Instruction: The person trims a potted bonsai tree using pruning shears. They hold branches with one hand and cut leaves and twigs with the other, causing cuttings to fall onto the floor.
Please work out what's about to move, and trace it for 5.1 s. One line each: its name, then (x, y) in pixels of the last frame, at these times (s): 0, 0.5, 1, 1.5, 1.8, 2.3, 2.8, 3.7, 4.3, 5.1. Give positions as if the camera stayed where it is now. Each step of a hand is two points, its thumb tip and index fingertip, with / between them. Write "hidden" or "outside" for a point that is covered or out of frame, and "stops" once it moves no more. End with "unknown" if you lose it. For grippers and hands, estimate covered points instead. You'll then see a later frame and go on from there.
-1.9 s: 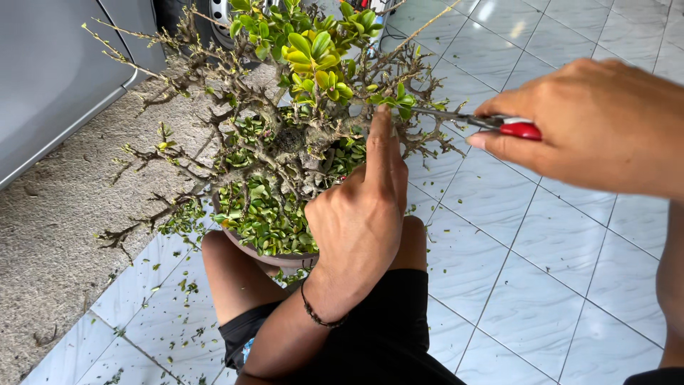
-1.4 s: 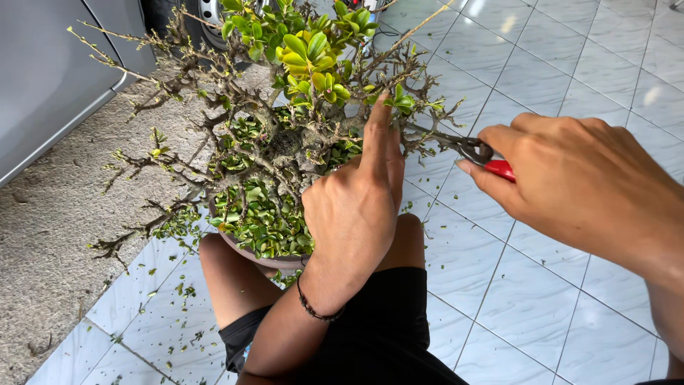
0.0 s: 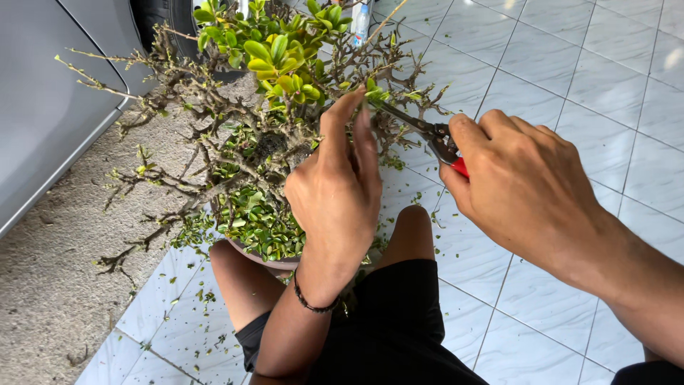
red and white handled pruning shears: (440, 140) (439, 141) (432, 143) (437, 138) (429, 134) (455, 119) (446, 113) (443, 132) (441, 132) (459, 126)
left hand: (361, 122)/(356, 97) (352, 122)/(347, 103) (355, 128)/(352, 113) (352, 131)/(350, 114) (353, 132)/(351, 116) (352, 132)/(351, 114) (364, 131)/(358, 114) (361, 121)/(359, 112) (358, 126)/(359, 118) (399, 252)/(387, 247)
right hand: (451, 166)/(470, 153) (440, 161)/(460, 142) (433, 166)/(471, 162) (462, 161)/(477, 133) (454, 162)/(471, 144) (463, 146)/(500, 135) (465, 127)/(543, 142) (472, 154)/(473, 118) (475, 153)/(471, 118) (472, 149)/(498, 137)

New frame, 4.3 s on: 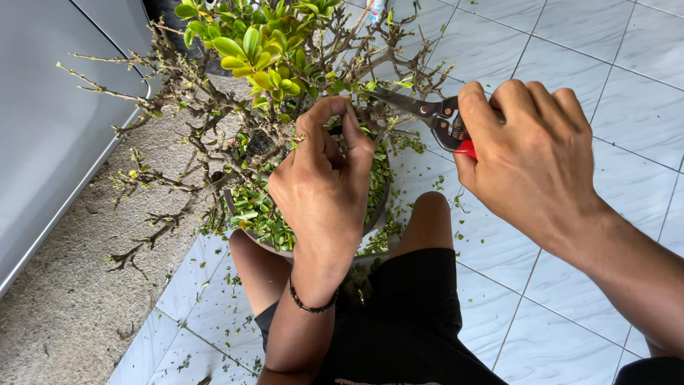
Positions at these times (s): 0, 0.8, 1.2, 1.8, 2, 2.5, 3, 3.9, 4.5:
red and white handled pruning shears: (444, 118) (461, 110) (450, 97) (491, 103) (482, 101) (479, 96) (454, 106) (439, 95) (443, 115)
left hand: (345, 117)/(344, 110) (397, 248)/(384, 243) (385, 257)/(380, 251) (351, 272)/(346, 270) stops
right hand: (482, 139)/(475, 101) (475, 136)/(506, 121) (468, 118)/(499, 102) (507, 121)/(517, 115) (501, 121)/(521, 114) (500, 108)/(529, 113) (474, 126)/(498, 118) (481, 111)/(480, 95) (460, 128)/(483, 131)

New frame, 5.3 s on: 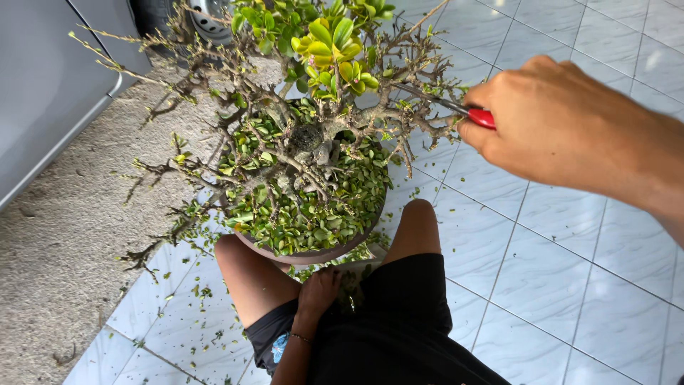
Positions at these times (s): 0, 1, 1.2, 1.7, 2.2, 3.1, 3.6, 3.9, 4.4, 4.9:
red and white handled pruning shears: (462, 109) (457, 101) (456, 69) (472, 46) (425, 51) (417, 57) (434, 44) (420, 52) stops
left hand: (340, 275)/(336, 275) (340, 275)/(335, 278) (351, 329)/(342, 332) (353, 95)/(341, 82) (331, 73)/(323, 94) (318, 87)/(315, 104) (275, 67)/(302, 59) (284, 53)/(293, 58) (301, 53)/(305, 39) (294, 58)/(304, 43)
right hand: (470, 122)/(518, 143) (495, 121)/(493, 64) (499, 81)/(478, 30) (512, 46)/(486, 7) (479, 40)/outside (475, 20)/(450, 13) (515, 7)/outside outside outside outside

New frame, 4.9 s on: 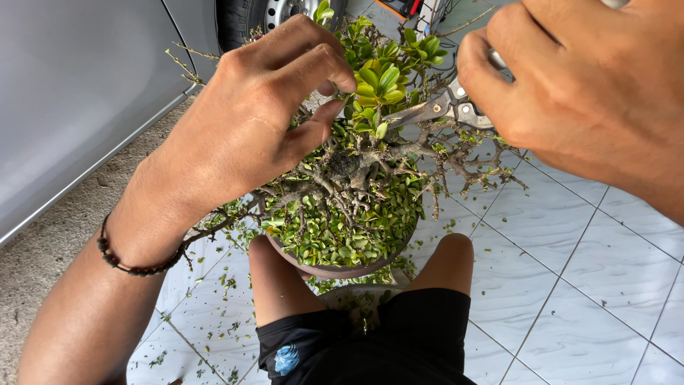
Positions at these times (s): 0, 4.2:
red and white handled pruning shears: (457, 104) (437, 61)
left hand: (335, 98)/(345, 87) (364, 103)/(386, 82)
right hand: (537, 25)/(506, 55) outside

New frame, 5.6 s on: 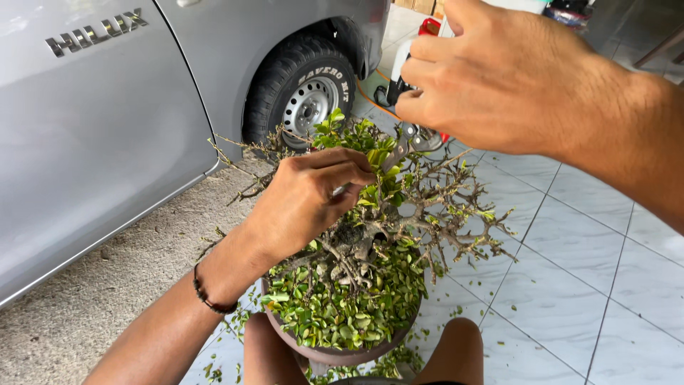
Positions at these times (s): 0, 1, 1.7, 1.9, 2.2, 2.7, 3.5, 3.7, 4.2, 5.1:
red and white handled pruning shears: (420, 135) (433, 76) (457, 86) (470, 73) (545, 103) (663, 335) (468, 380) (460, 381) (462, 381) (466, 379)
left hand: (363, 182)/(373, 183) (349, 165)/(391, 165) (341, 167)/(384, 173) (344, 170)/(392, 164) (363, 165)/(389, 153) (376, 177)/(394, 180) (359, 190)/(384, 183) (370, 205)/(396, 193) (372, 207)/(377, 205) (312, 210)/(337, 218)
right hand: (441, 88)/(443, 109) (421, 116)/(436, 126) (409, 132)/(430, 136) (423, 106)/(449, 118) (619, 90)/(590, 39) (635, 316)/(656, 293) (461, 381)/(476, 371) (453, 382)/(470, 369) (455, 384)/(471, 369) (459, 381)/(473, 369)

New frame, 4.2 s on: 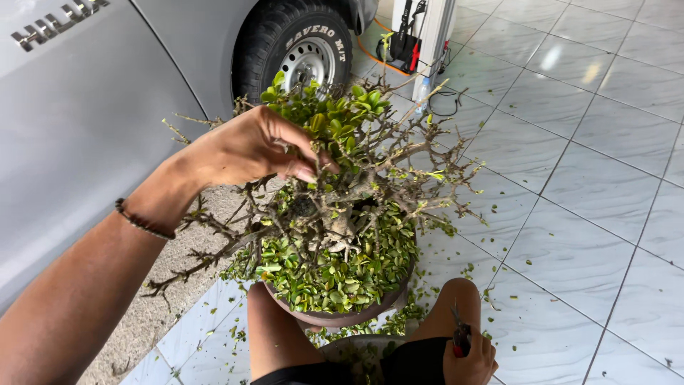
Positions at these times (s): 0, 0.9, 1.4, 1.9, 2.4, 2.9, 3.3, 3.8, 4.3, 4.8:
red and white handled pruning shears: (461, 338) (465, 336) (467, 336) (468, 335) (464, 334) (364, 283) (346, 261) (346, 251) (371, 290) (410, 318)
left hand: (315, 178)/(322, 176) (257, 186)/(288, 192) (241, 184)/(273, 200) (258, 190)/(281, 200) (237, 182)/(275, 191) (274, 177)/(293, 130) (286, 182)/(320, 111) (289, 182)/(328, 120) (273, 155)/(306, 121) (380, 171)/(380, 166)
right hand: (453, 342)/(470, 326) (458, 338)/(472, 326) (460, 341)/(475, 328) (460, 340)/(476, 326) (455, 332)/(469, 322) (366, 281)/(333, 322) (352, 247)/(319, 281) (351, 238)/(326, 263) (369, 298)/(338, 320) (405, 323)/(392, 336)

